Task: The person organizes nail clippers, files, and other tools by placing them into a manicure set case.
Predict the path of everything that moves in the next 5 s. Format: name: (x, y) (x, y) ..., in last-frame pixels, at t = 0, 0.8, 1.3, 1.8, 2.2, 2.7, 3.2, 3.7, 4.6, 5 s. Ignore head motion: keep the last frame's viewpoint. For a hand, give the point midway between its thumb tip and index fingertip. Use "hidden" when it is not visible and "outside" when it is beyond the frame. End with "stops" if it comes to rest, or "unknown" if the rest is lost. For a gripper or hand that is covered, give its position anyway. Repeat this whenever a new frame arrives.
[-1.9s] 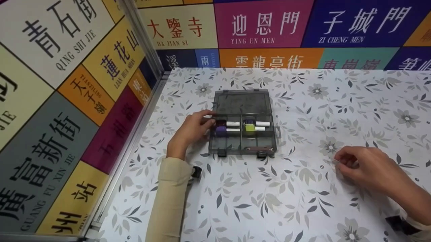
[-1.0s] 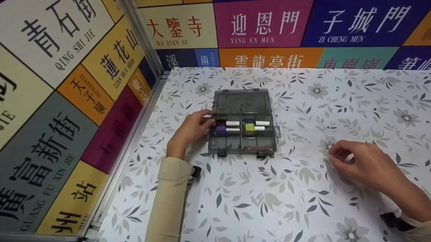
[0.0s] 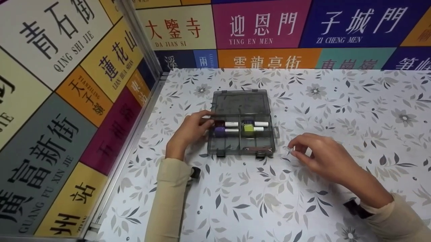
small clear nail tip: (290, 151) (268, 150) (260, 151) (257, 149) (252, 143) (244, 138) (240, 138) (241, 142) hidden hidden
right hand: (294, 148) (273, 149) (265, 149) (262, 146) (256, 143) (248, 137) (243, 136) (245, 140) (269, 144) (286, 145)

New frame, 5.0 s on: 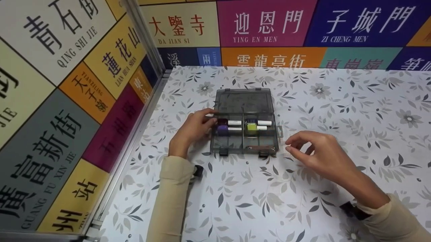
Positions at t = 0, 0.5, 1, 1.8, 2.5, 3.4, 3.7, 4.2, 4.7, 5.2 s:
small clear nail tip: hidden hidden hidden hidden (339, 171) (310, 154) (296, 149) (277, 144) (263, 141) (250, 140)
right hand: (290, 145) (312, 149) (329, 151) (345, 168) (343, 169) (316, 151) (301, 146) (282, 141) (268, 138) (254, 139)

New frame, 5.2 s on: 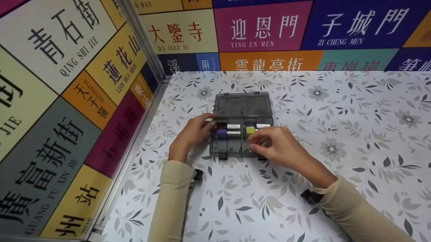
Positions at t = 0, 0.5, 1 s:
small clear nail tip: (249, 143) (239, 144) (237, 143)
right hand: (252, 142) (243, 143) (242, 141)

